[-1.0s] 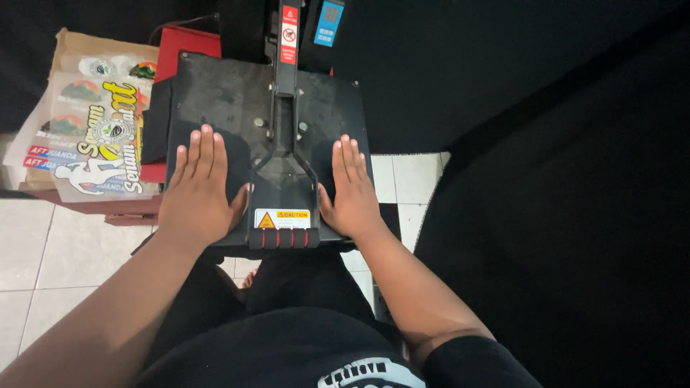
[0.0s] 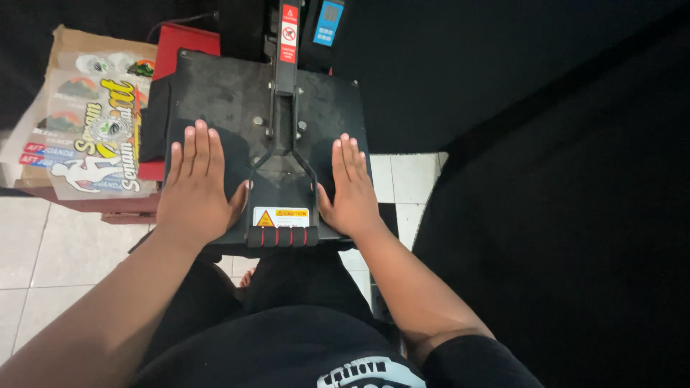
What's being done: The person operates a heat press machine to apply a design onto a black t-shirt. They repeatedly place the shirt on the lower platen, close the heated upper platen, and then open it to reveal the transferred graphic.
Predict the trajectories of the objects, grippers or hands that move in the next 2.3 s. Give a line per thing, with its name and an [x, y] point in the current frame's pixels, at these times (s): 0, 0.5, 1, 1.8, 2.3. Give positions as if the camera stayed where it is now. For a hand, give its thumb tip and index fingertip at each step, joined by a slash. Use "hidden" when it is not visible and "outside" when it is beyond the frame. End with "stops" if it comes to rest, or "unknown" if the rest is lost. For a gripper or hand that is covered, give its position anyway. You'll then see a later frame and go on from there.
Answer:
left hand: [249, 182]/[212, 131] [251, 188]/[226, 148] [247, 187]/[219, 140] [246, 184]/[228, 152] [261, 200]/[242, 159]
right hand: [318, 185]/[336, 142] [313, 187]/[325, 153] [314, 187]/[326, 153] [317, 188]/[324, 155] [310, 193]/[317, 160]

